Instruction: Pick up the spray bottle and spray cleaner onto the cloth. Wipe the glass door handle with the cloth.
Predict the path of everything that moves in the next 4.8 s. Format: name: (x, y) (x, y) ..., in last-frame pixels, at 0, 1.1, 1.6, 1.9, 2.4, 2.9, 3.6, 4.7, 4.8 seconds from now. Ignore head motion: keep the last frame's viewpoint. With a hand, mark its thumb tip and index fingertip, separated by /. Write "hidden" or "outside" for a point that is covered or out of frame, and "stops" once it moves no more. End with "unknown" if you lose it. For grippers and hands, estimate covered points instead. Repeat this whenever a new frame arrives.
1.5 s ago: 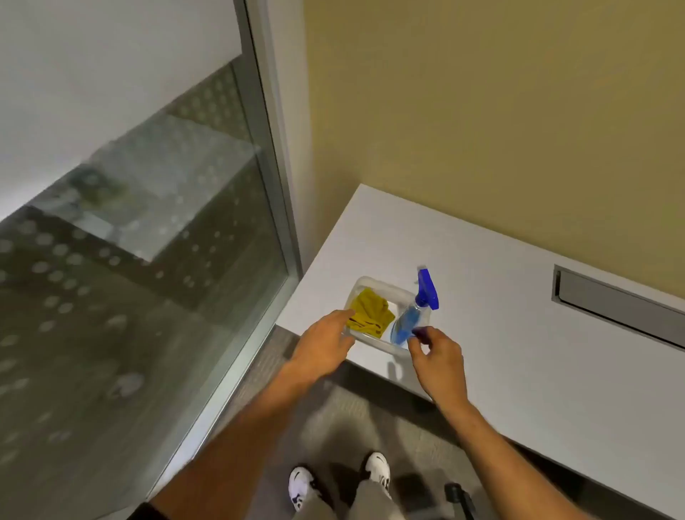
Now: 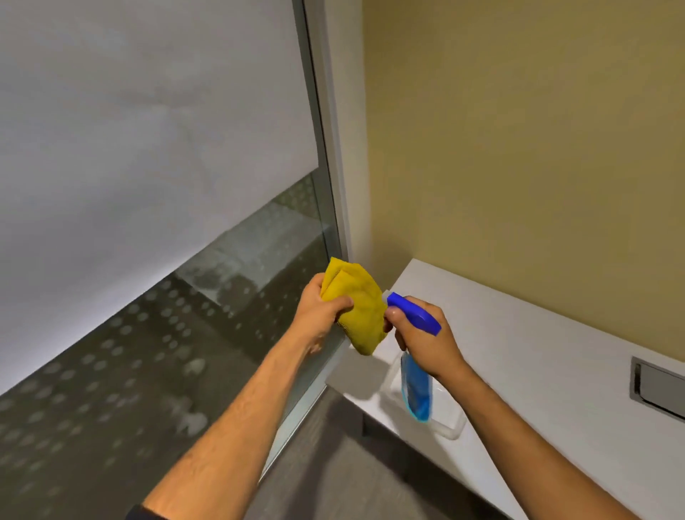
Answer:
yellow cloth: (356, 302) (298, 303) (307, 314) (305, 317) (333, 317) (379, 328) (386, 348) outside outside
blue spray bottle: (415, 359) (393, 408) (386, 386) (401, 417) (439, 405) (511, 433) (525, 450) hidden hidden
left hand: (354, 303)/(343, 279) (285, 285)/(274, 268) (299, 295)/(287, 280) (294, 298)/(282, 282) (325, 300)/(314, 283) (373, 312)/(364, 294) (380, 333)/(371, 315) outside outside
right hand: (388, 307)/(389, 321) (352, 334)/(353, 348) (353, 316)/(351, 325) (362, 345)/(361, 355) (419, 352)/(417, 348) (491, 397)/(499, 386) (510, 444)/(527, 407) outside outside

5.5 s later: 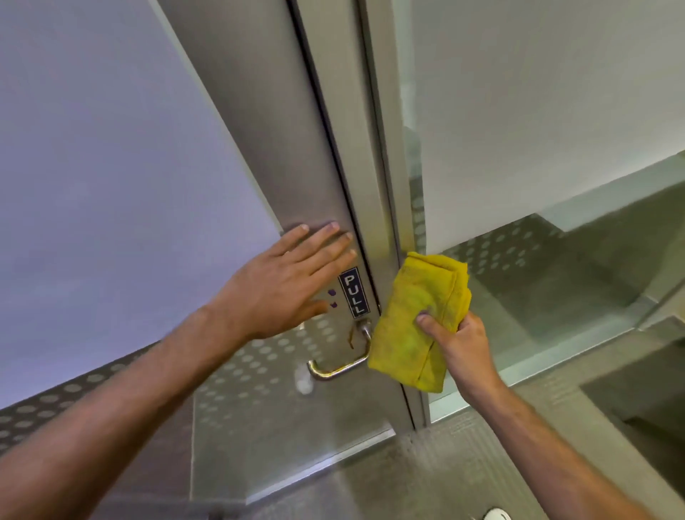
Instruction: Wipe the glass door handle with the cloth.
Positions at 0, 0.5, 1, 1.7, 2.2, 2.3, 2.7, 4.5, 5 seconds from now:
yellow cloth: (420, 319) (383, 304) (324, 332) (341, 369) (341, 365) (318, 384) (310, 385) (354, 371) (348, 362)
left hand: (327, 304)/(344, 245) (312, 305)/(343, 248) (313, 319)/(342, 253) (312, 315)/(341, 261) (314, 316)/(342, 262) (315, 315)/(343, 263) (314, 314)/(343, 262) (314, 325)/(351, 291) (314, 325)/(350, 291)
right hand: (419, 315)/(424, 301) (363, 315)/(372, 306) (321, 353)/(328, 319) (338, 392)/(335, 356) (340, 389)/(352, 353) (309, 407)/(316, 366) (305, 414)/(303, 373) (329, 380)/(343, 368) unknown

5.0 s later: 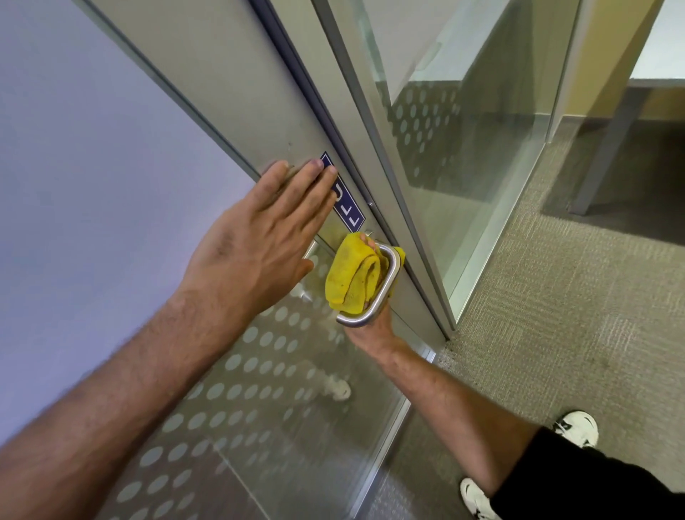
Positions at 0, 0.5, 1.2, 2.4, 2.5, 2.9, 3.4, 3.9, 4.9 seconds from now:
yellow cloth: (372, 298) (361, 290) (340, 267) (383, 173) (325, 201) (367, 271) (371, 312) (395, 294) (420, 224)
left hand: (321, 259)/(339, 179) (322, 258)/(341, 179) (316, 240)/(337, 174) (293, 256)/(281, 142) (295, 237)/(290, 146) (316, 266)/(302, 152) (314, 264)/(297, 152) (314, 261)/(296, 149) (331, 267)/(303, 159)

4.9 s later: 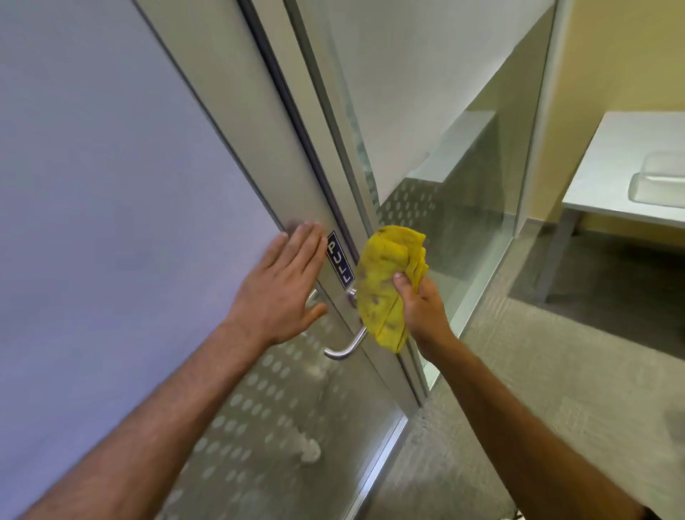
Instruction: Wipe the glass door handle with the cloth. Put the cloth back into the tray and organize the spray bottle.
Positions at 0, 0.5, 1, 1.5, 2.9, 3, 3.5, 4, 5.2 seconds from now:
yellow cloth: (390, 284) (381, 300) (455, 245) outside outside outside (677, 170) (673, 173) (668, 173)
left hand: (328, 305)/(321, 235) (359, 319)/(362, 301) (428, 270)/(426, 234) (661, 178)/outside outside outside (667, 157)/(658, 157) (664, 164)/(658, 163) outside
right hand: (397, 272)/(386, 266) (381, 320)/(365, 292) (470, 253)/(459, 208) outside outside outside outside/(684, 169) outside outside

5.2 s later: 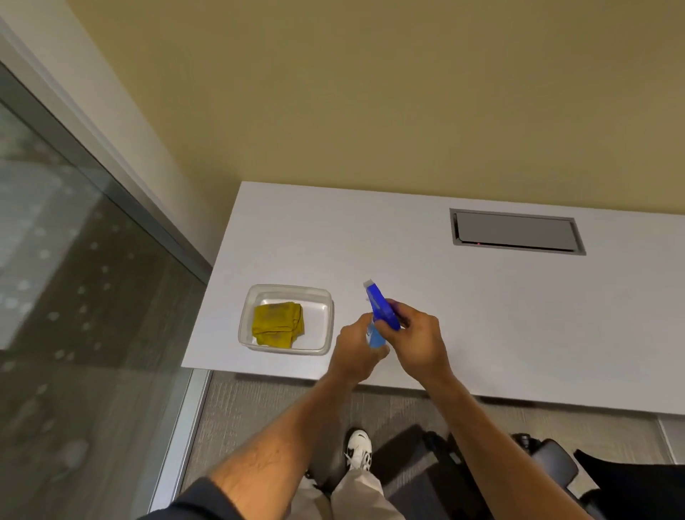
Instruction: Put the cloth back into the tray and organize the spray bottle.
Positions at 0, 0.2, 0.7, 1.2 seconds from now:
blue spray bottle: (379, 319) (359, 292) (305, 296) (309, 310)
left hand: (393, 343)/(382, 323) (373, 323)/(361, 296) (315, 320)/(311, 297) (319, 322)/(313, 309)
right hand: (377, 322)/(385, 302) (355, 291)/(363, 267) (297, 290)/(302, 272) (296, 306)/(306, 289)

